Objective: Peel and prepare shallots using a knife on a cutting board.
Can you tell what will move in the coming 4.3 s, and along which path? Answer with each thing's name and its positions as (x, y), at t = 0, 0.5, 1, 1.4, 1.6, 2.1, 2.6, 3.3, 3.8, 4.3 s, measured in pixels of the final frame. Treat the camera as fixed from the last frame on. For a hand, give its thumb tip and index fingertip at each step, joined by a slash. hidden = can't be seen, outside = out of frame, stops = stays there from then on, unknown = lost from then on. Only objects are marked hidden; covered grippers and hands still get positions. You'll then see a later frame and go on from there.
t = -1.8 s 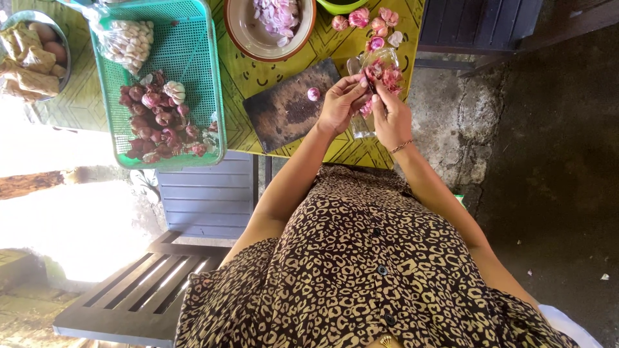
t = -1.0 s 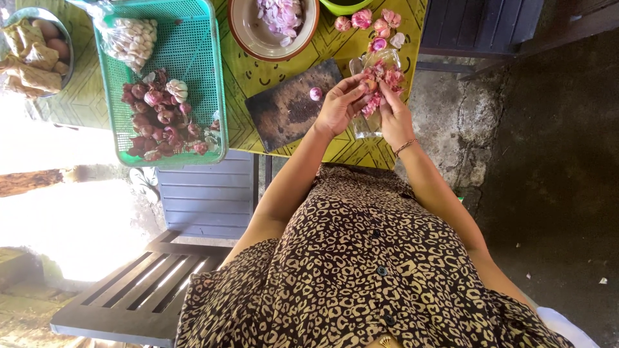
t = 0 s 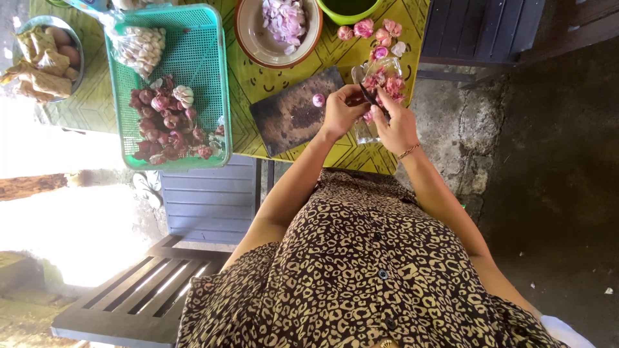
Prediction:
small black-handled knife: (370, 98) (375, 103) (382, 107) (385, 111) (396, 110) (386, 92) (367, 93) (371, 99) (383, 85) (369, 92)
purple shallot: (360, 99) (366, 100) (369, 96) (364, 94) (360, 92) (360, 85) (361, 91) (360, 93) (357, 93) (362, 87)
left hand: (370, 103)/(368, 88) (368, 110)/(370, 101) (371, 103)/(367, 88) (362, 102)/(365, 86) (359, 100)/(359, 84) (355, 88)/(360, 82) (361, 96)/(361, 81) (363, 98)/(360, 85) (356, 96)/(355, 84) (361, 92)/(358, 83)
right hand: (372, 107)/(379, 87) (374, 111)/(374, 93) (382, 99)/(377, 91) (389, 94)/(384, 96) (398, 95)/(393, 101) (387, 98)/(381, 93) (369, 104)/(371, 87) (371, 102)/(368, 85) (382, 91)/(378, 79) (371, 101)/(373, 83)

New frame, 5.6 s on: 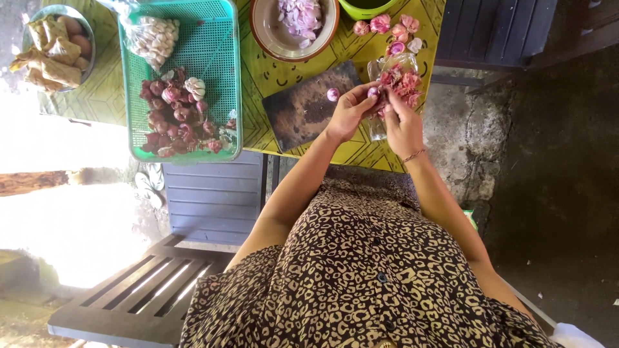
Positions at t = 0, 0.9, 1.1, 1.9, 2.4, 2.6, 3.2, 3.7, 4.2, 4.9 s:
small black-handled knife: (385, 97) (397, 95) (398, 94) (396, 98) (390, 98) (394, 99) (391, 99) (409, 104) (407, 104) (391, 97)
purple shallot: (373, 93) (380, 92) stops
left hand: (373, 96)/(378, 83) (377, 92)/(385, 86) (377, 98)/(387, 85) (377, 92)/(380, 89) (376, 92)/(377, 89) (374, 91)/(376, 90) (380, 96)/(381, 85) (382, 105)/(384, 87) (381, 98)/(382, 80) (376, 95)/(386, 77)
right hand: (386, 105)/(388, 85) (395, 101)/(395, 86) (395, 103)/(395, 88) (390, 109)/(401, 87) (392, 106)/(394, 86) (393, 105)/(393, 90) (390, 106)/(394, 86) (396, 101)/(397, 102) (390, 104)/(396, 89) (394, 105)/(397, 87)

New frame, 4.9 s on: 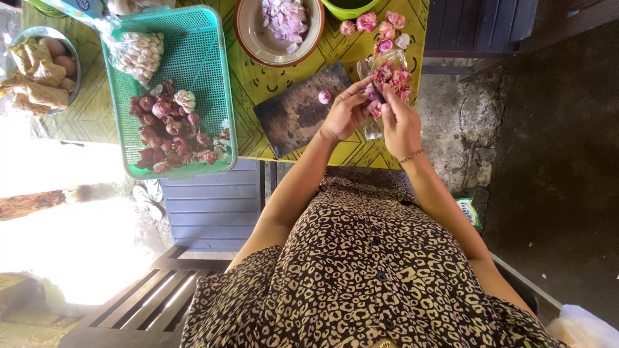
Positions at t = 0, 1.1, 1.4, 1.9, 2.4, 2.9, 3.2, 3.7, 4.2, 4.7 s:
small black-handled knife: (379, 95) (387, 90) (384, 87) (388, 101) (381, 81) (383, 84) (386, 81) (392, 86) (409, 92) (409, 89)
purple shallot: (371, 92) (384, 93) (379, 90) (366, 92) (352, 99) (303, 103) (304, 102) (300, 105) stops
small purple shallot: (385, 45) (385, 45) (385, 45) (385, 45) (385, 45) (385, 45) (385, 45) (385, 45) (374, 47) (368, 54)
left hand: (365, 94)/(374, 75) (380, 98)/(385, 81) (378, 97)/(381, 82) (360, 96)/(365, 80) (358, 102)/(354, 89) (306, 106)/(299, 91) (308, 110)/(299, 90) (355, 76)/(357, 59) (366, 37)/(358, 35) (369, 53)/(368, 46)
right hand: (383, 103)/(384, 85) (389, 99)/(394, 81) (386, 97)/(388, 82) (388, 84)/(381, 88) (376, 90)/(381, 90) (370, 84)/(372, 83) (373, 78)/(377, 84) (375, 94)/(383, 92) (390, 94)/(391, 94) (392, 86)/(391, 85)

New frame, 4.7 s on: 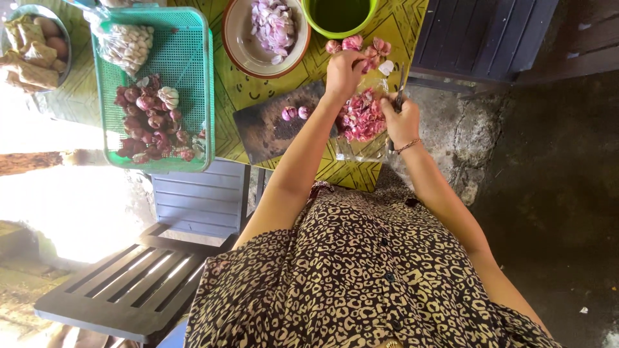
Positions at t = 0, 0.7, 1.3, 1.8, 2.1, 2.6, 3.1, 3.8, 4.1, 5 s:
small black-handled knife: (399, 104) (401, 101) (392, 108) (372, 105) (369, 105) (371, 105) (379, 120) (377, 110) (379, 119) (395, 113)
small purple shallot: (362, 66) (376, 104) (373, 99) (364, 98) (364, 101) (363, 103) (361, 103) (364, 100) (363, 101) (356, 103)
left hand: (364, 64)/(363, 57) (379, 111)/(377, 100) (368, 103)/(372, 92) (364, 102)/(367, 92) (361, 102)/(364, 95) (361, 105)/(363, 98) (354, 104)/(360, 95) (363, 100)/(364, 93) (362, 103)/(365, 96) (354, 106)/(356, 93)
right hand: (382, 99)/(382, 99) (386, 96)/(385, 102) (379, 107)/(380, 111) (374, 111)/(376, 93) (372, 113)/(371, 95) (372, 111)/(371, 96) (378, 107)/(371, 108) (376, 107)/(370, 97) (380, 106)/(371, 103) (397, 95)/(392, 96)

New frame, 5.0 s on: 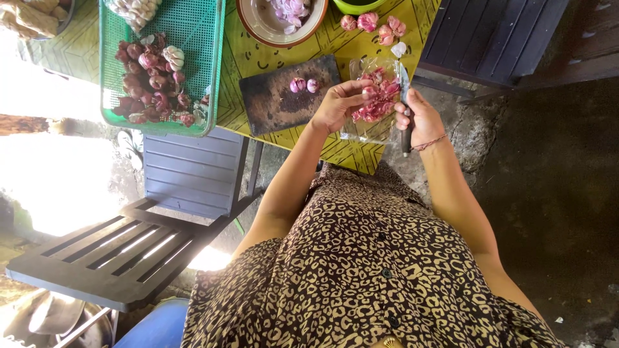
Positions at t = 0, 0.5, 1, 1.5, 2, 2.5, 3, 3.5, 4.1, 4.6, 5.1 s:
small black-handled knife: (406, 108) (394, 97) (375, 93) (379, 98) (391, 108) (382, 101) (373, 99) (383, 94) (389, 96) (383, 94) (390, 100)
small purple shallot: (368, 93) (369, 91) (367, 88) (367, 92) (358, 91) (361, 96) (362, 95) (362, 93) (302, 98) (299, 105) (317, 106)
left hand: (366, 96)/(369, 83) (365, 91)/(371, 83) (364, 88)/(368, 81) (362, 88)/(367, 85) (356, 93)/(366, 85) (362, 97)/(364, 89) (362, 97)/(365, 92) (358, 98)/(365, 83) (317, 90)/(311, 89) (311, 98)/(301, 100) (363, 48)/(364, 29)
right hand: (410, 90)/(405, 91) (385, 100)/(386, 81) (377, 102)/(379, 86) (378, 106)/(373, 94) (397, 92)/(382, 91) (377, 107)/(374, 90) (374, 105)/(372, 91) (381, 101)/(376, 86) (377, 92)/(382, 90) (373, 90)/(372, 90) (378, 97)/(380, 95)

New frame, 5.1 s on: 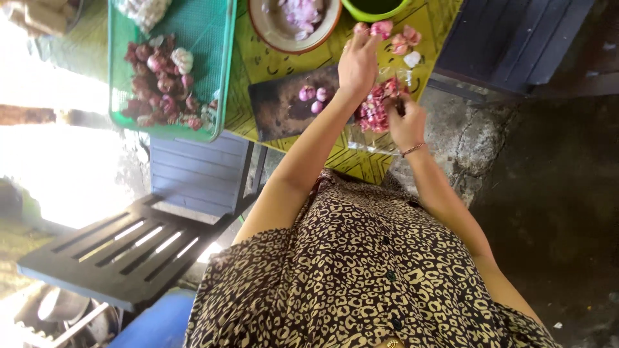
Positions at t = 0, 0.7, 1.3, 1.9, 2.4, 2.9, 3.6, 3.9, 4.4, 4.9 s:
small black-handled knife: (399, 104) (421, 98) (406, 92) (416, 98) (426, 108) (423, 107) (417, 106) (423, 103) (397, 109) (397, 105)
large pink shallot: (382, 29) (391, 38) (382, 94) (398, 94) (418, 102) (411, 100) (404, 95) (397, 99) (391, 102) (390, 104)
left hand: (374, 51)/(376, 32) (381, 47)/(386, 30) (389, 96)/(393, 78) (392, 88)/(396, 83) (387, 58)/(389, 57) (387, 53)/(387, 51) (405, 103)/(406, 86) (400, 103)/(401, 87) (394, 108)/(402, 95) (390, 109)/(396, 106)
right hand: (387, 101)/(390, 99) (405, 93)/(404, 89) (390, 81)/(391, 87) (406, 86)/(403, 87) (427, 100)/(421, 97) (418, 93)/(408, 96) (416, 93)/(408, 96) (418, 105)/(417, 92) (400, 117)/(404, 94) (398, 114)/(399, 97)

